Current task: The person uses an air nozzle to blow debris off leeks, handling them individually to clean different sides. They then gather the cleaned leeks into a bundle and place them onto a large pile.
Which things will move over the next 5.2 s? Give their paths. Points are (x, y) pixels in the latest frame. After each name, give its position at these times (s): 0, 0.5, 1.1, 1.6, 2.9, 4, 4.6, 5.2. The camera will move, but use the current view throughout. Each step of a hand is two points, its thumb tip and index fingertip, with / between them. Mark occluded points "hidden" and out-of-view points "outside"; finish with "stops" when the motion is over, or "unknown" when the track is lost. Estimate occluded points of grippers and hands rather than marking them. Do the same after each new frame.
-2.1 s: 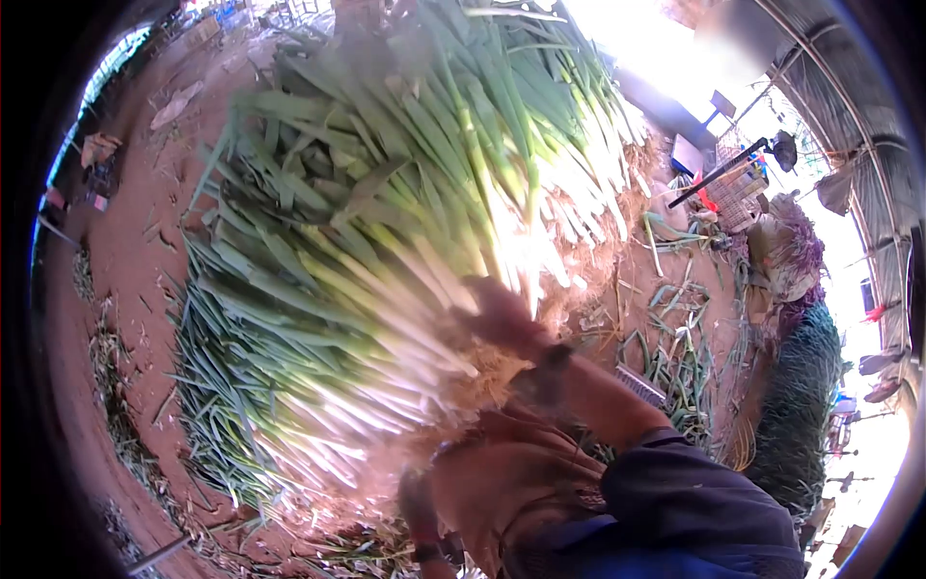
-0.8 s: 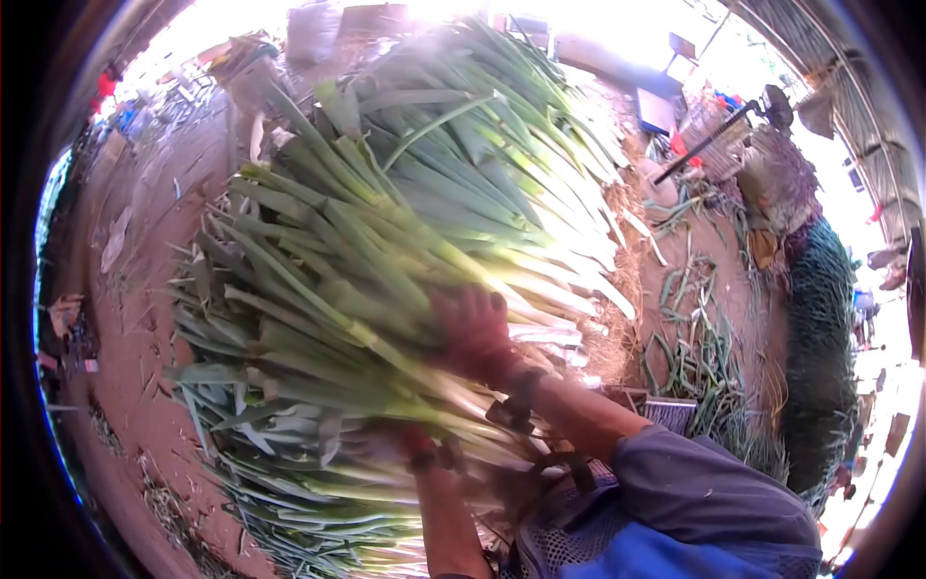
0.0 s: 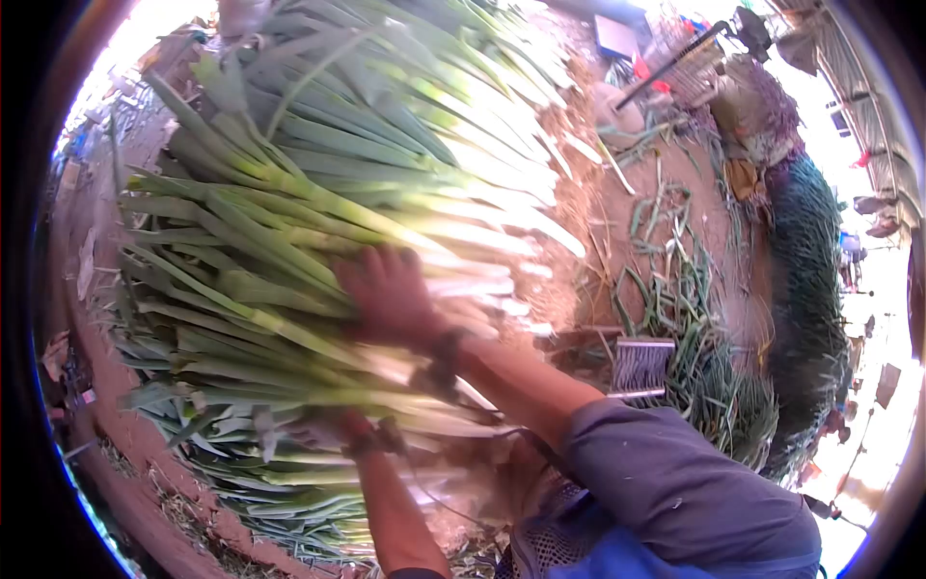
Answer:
bundle of cleaned leeks: (304, 297) (347, 324) (347, 324) (347, 324) hidden hidden hidden hidden
left hand: (315, 386)/(279, 418) (317, 440)/(287, 440) (575, 559)/(585, 563) (622, 524)/(618, 525) (659, 485)/(659, 475) (652, 491)/(649, 485) (664, 485)/(662, 476) (700, 442)/(698, 438)
right hand: (348, 329)/(341, 257) (413, 396)/(405, 332) (606, 406)/(610, 401) (563, 507)/(565, 497) (621, 512)/(604, 507) (598, 517)/(587, 511) (613, 509)/(604, 503) (649, 497)/(639, 495)

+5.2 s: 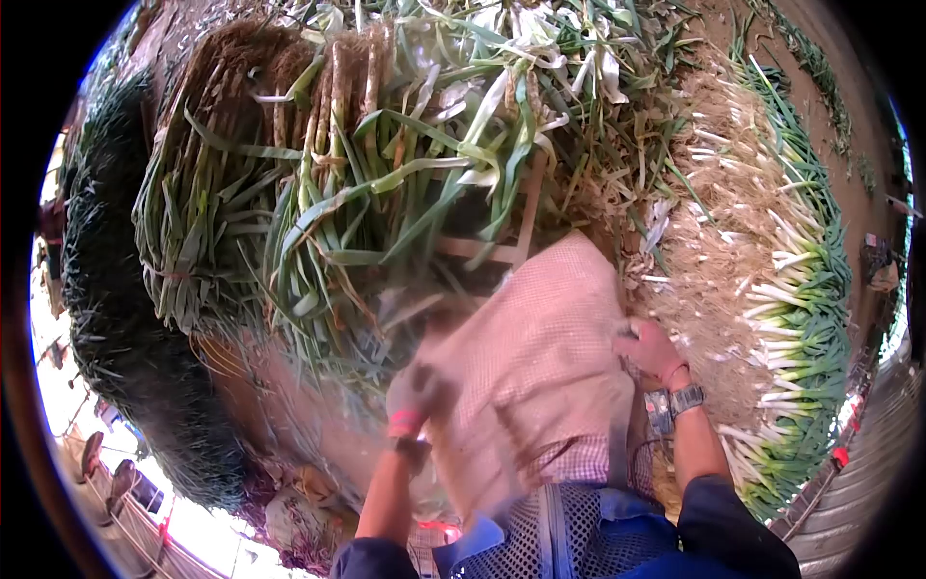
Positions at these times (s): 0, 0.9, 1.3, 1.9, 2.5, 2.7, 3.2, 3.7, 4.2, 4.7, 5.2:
clump of loose leek leaves: (470, 166) (492, 208) (484, 160) hidden hidden hidden hidden hidden hidden hidden hidden
long loose leek leaf: (383, 182) (383, 182) (383, 182) (377, 198) (490, 58) stops
left hand: (439, 374)/(421, 357) (411, 378)/(385, 363) (407, 377)/(382, 360) (410, 377)/(384, 362) (416, 377)/(388, 362) (417, 379)/(389, 362) (424, 374)/(392, 355) (409, 372)/(387, 361) (406, 369)/(381, 361) (519, 377)/(504, 355) (485, 406)/(489, 401)
right hand: (613, 337)/(616, 324) (525, 225)/(494, 187) (530, 124)/(540, 101) (447, 193)/(445, 189) (622, 184)/(631, 172) (614, 272)/(619, 272) (570, 353)/(575, 352) (576, 313)/(575, 310) (625, 257)/(627, 251) (703, 293)/(698, 274) (502, 416)/(492, 384)

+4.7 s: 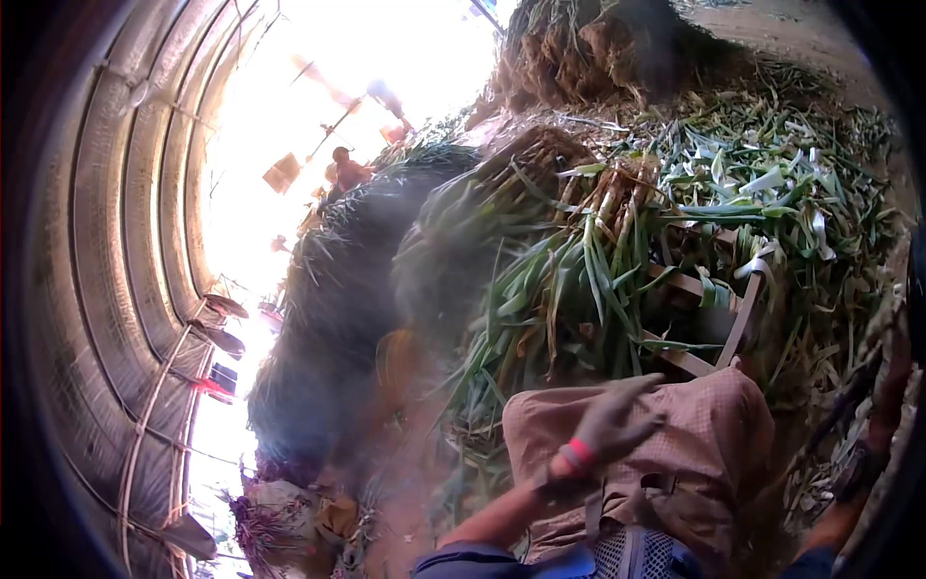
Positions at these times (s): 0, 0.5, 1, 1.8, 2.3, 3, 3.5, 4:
air nozzle gun: hidden (590, 422) (632, 390) (646, 337) (589, 350) (592, 263) (593, 290) (601, 288)
leek: hidden hidden (552, 249) (574, 237) (558, 285) (559, 281) (559, 277) (564, 274)
left hand: (659, 415)/(656, 371) (600, 426)/(608, 425) (570, 349)/(576, 345) (592, 259)/(587, 256) (582, 323)/(571, 307) (583, 327)/(575, 307) (587, 324)/(576, 308) (594, 328)/(583, 308)
right hand: (886, 322)/(877, 303) (605, 476)/(623, 416) (622, 430)/(652, 390) (641, 377)/(662, 339) (594, 383)/(605, 345) (594, 287)/(608, 257) (595, 320)/(607, 286) (607, 313)/(618, 280)

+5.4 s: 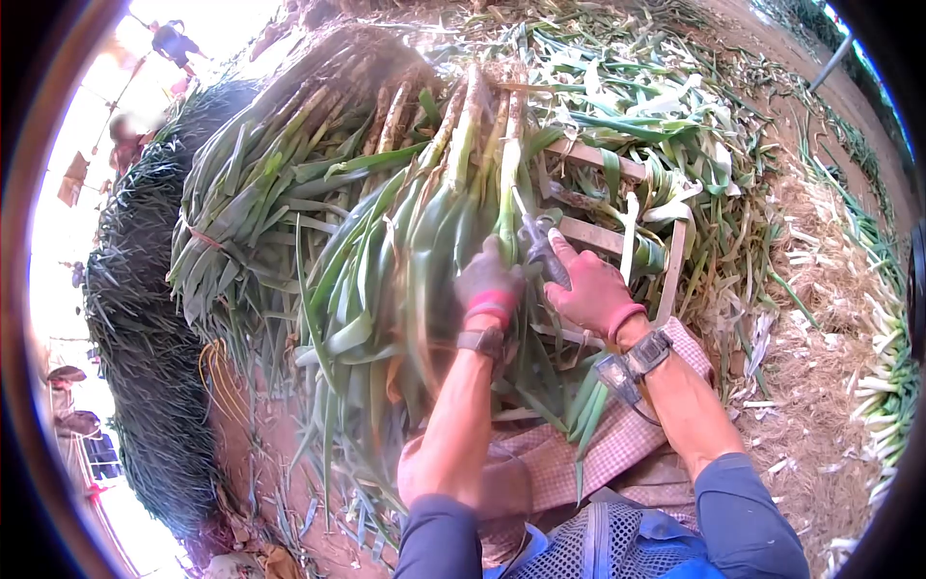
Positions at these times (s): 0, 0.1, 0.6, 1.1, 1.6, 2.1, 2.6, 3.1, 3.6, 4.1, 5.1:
air nozzle gun: (541, 249) (542, 243) (537, 180) (597, 317) (618, 330) (628, 312) (582, 334) (585, 329) (552, 346) (552, 252) (574, 320)
leek: (506, 217) (507, 219) (515, 242) (562, 290) (640, 357) (627, 340) stops
leek: hidden hidden hidden hidden hidden (500, 200) (476, 242) (510, 252) (509, 246) (511, 234) (517, 239)
leek: hidden hidden hidden hidden hidden hidden (515, 233) (576, 258) stops
left hand: (520, 264)/(491, 236) (520, 269)/(490, 240) (521, 299)/(491, 271) (552, 333)/(532, 296) (632, 409)/(611, 370) (516, 304)/(494, 277) (493, 299)/(483, 285) (509, 295)/(498, 289) (512, 290)/(487, 277) (519, 294)/(491, 269) (526, 292)/(505, 275)
right hand: (550, 287)/(558, 235) (551, 279)/(559, 226) (548, 218)/(557, 171) (618, 357)/(616, 303) (637, 367)/(641, 308) (630, 358)/(642, 305) (594, 389)/(601, 325) (597, 380)/(603, 315) (573, 387)/(574, 327) (560, 289)/(568, 235) (589, 371)/(595, 307)

